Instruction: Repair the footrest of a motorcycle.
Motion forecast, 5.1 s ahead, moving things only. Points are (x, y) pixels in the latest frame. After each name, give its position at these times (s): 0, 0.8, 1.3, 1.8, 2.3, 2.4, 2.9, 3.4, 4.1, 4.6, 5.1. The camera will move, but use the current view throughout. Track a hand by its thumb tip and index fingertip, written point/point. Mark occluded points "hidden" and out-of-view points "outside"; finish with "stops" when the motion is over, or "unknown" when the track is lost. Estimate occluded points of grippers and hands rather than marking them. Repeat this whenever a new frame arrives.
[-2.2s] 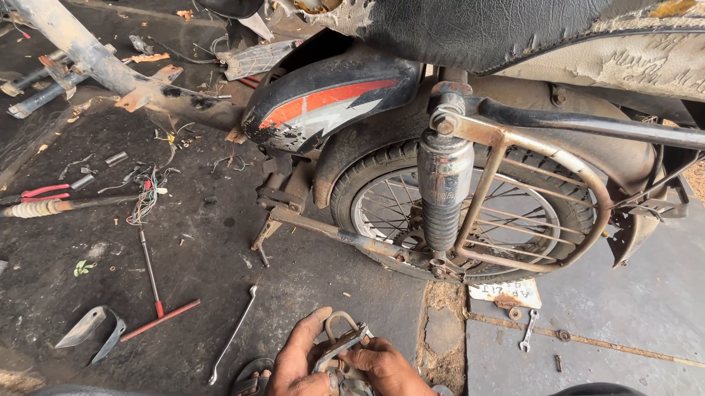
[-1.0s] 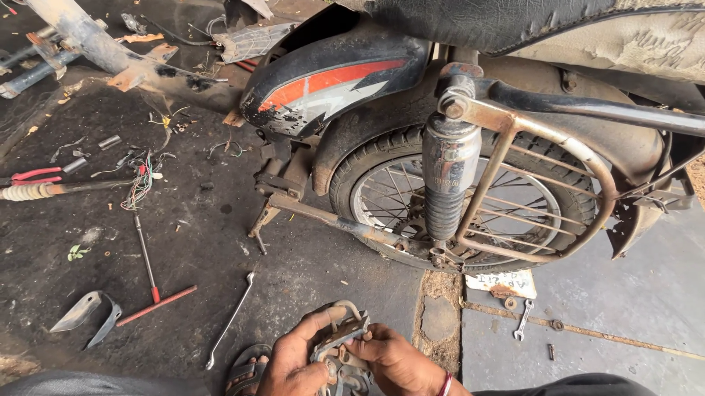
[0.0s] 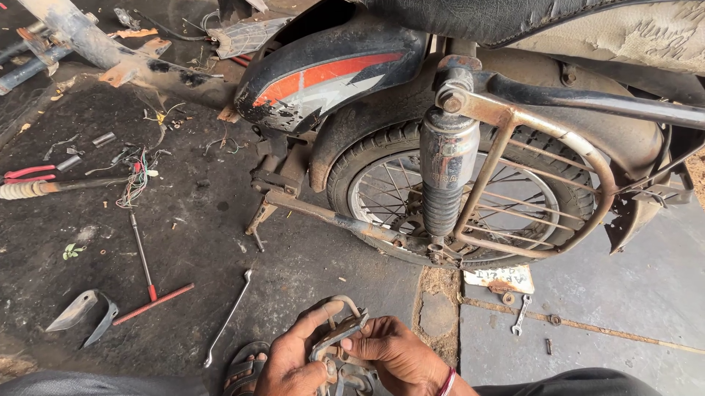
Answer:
left hand: (317, 363)/(337, 310) (324, 362)/(346, 310) (323, 364)/(346, 308) (325, 368)/(348, 311) (324, 364)/(346, 310) (326, 363)/(346, 309) (320, 364)/(344, 311) (323, 360)/(343, 311) (323, 359)/(343, 317) (326, 361)/(339, 327) (321, 355)/(337, 305)
right hand: (347, 341)/(341, 340) (352, 340)/(347, 336) (356, 341)/(355, 331) (354, 344)/(349, 336) (356, 342)/(349, 334) (356, 344)/(347, 339) (355, 339)/(350, 332) (350, 337)/(342, 332) (348, 339)/(335, 334) (345, 336)/(334, 335) (345, 333)/(333, 326)

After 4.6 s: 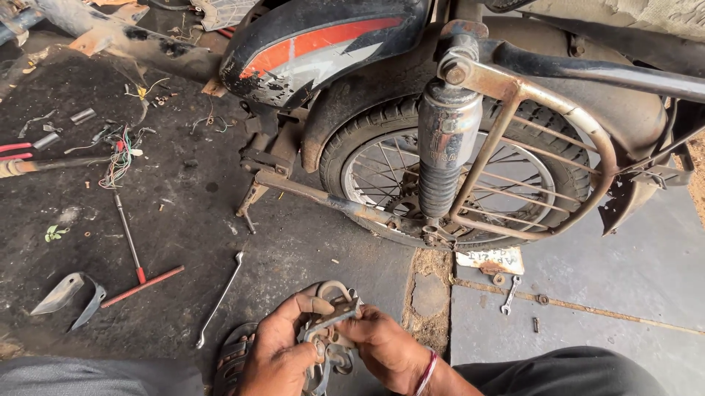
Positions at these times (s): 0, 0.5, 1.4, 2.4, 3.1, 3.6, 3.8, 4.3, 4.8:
left hand: (318, 348)/(331, 314) (313, 342)/(329, 292) (316, 346)/(332, 293) (313, 345)/(331, 295) (312, 348)/(328, 298) (310, 345)/(325, 297) (307, 347)/(321, 298) (313, 316)/(305, 270) (314, 322)/(327, 281)
right hand: (337, 322)/(326, 321) (337, 319)/(325, 312) (340, 322)/(328, 322) (339, 320)/(332, 323) (338, 327)/(338, 324) (337, 330)/(332, 328) (336, 330)/(331, 328) (334, 337)/(335, 324) (328, 341)/(324, 321)

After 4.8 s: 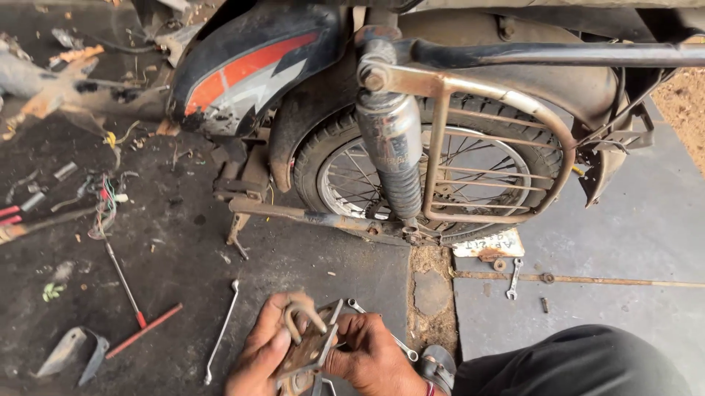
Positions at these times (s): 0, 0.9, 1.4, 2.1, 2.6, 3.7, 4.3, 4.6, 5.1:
metal footrest bracket assembly: (310, 345) (294, 327) (290, 325) (290, 326) (293, 325) (294, 336) (295, 361) (289, 360) (287, 360)
left hand: (294, 347)/(306, 302) (315, 331)/(293, 287) (293, 327)/(281, 293) (292, 324)/(279, 292) (295, 330)/(287, 296) (258, 315)/(276, 292) (300, 339)/(315, 331) (291, 334)/(302, 326) (280, 323)/(285, 333)
right hand: (310, 364)/(306, 344) (303, 343)/(306, 335) (300, 348)/(299, 343) (297, 342)/(298, 339) (297, 342)/(303, 340) (307, 353)/(316, 333) (312, 375)/(308, 352) (305, 371)/(299, 345) (312, 385)/(301, 352)

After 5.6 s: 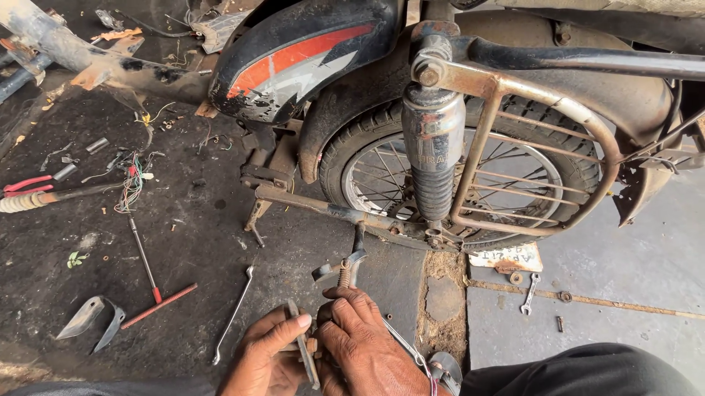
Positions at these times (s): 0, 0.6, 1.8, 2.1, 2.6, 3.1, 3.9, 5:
left hand: (297, 314)/(316, 318) (298, 327)/(315, 319) (302, 332)/(316, 320) (305, 330)/(320, 317) (302, 328)/(320, 315) (301, 328)/(317, 313) (303, 330)/(315, 318) (297, 325)/(311, 318)
right hand: (325, 367)/(318, 335) (325, 369)/(315, 345) (323, 361)/(319, 337) (324, 361)/(322, 337) (322, 358)/(321, 329) (317, 351)/(318, 328) (315, 356)/(315, 328) (312, 366)/(307, 322)

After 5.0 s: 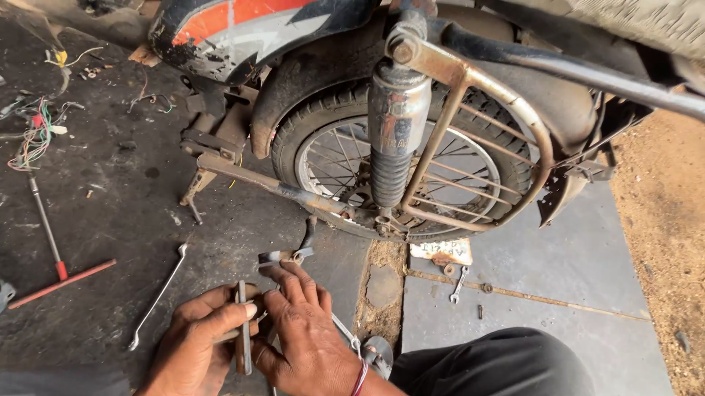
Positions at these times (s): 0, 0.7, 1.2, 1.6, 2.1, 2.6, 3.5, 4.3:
metal footrest bracket assembly: (246, 329) (240, 329) (241, 328) (239, 326) (240, 329) (255, 301) (191, 281) (233, 286)
left hand: (242, 304)/(257, 299) (238, 304)/(253, 298) (238, 305)/(252, 297) (240, 305)/(252, 300) (236, 307)/(249, 301) (260, 309)/(265, 290) (200, 300)/(198, 283) (237, 313)/(241, 284)
right hand: (258, 346)/(255, 301) (250, 344)/(246, 310) (249, 342)/(246, 307) (243, 338)/(245, 307) (244, 336)/(238, 309) (264, 306)/(256, 288) (261, 314)/(265, 301) (289, 249)/(284, 241)

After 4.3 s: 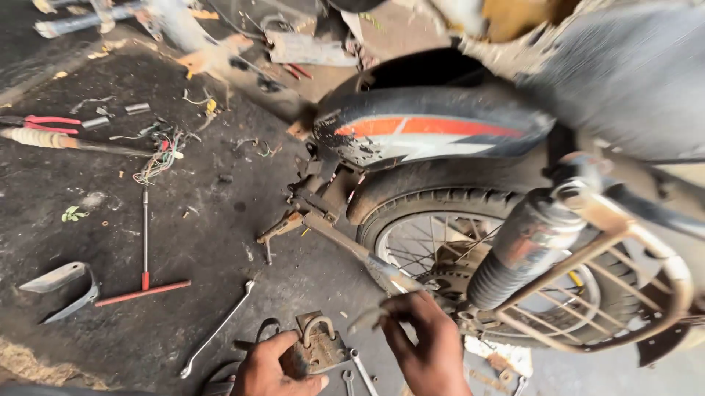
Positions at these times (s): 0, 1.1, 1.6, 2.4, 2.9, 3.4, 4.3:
metal footrest bracket assembly: (317, 345) (316, 372) (305, 347) (322, 330) (324, 338) stops
steel U-bolt: (368, 318) (327, 364) (316, 338) (335, 324) (335, 335) stops
small metal nut: hidden hidden hidden (378, 356) (370, 355) (361, 349) (364, 355)
left hand: (319, 377)/(322, 344) (321, 355)/(313, 374) (304, 327)/(303, 345) (316, 325)/(321, 319) (315, 333)/(321, 318) (314, 328)/(320, 313) (318, 332)/(324, 317)
right hand: (381, 323)/(379, 315) (349, 350)/(344, 349) (373, 366)/(371, 358) (385, 364)/(382, 348) (378, 363)/(377, 348) (375, 352)/(366, 344) (397, 349)/(363, 370)

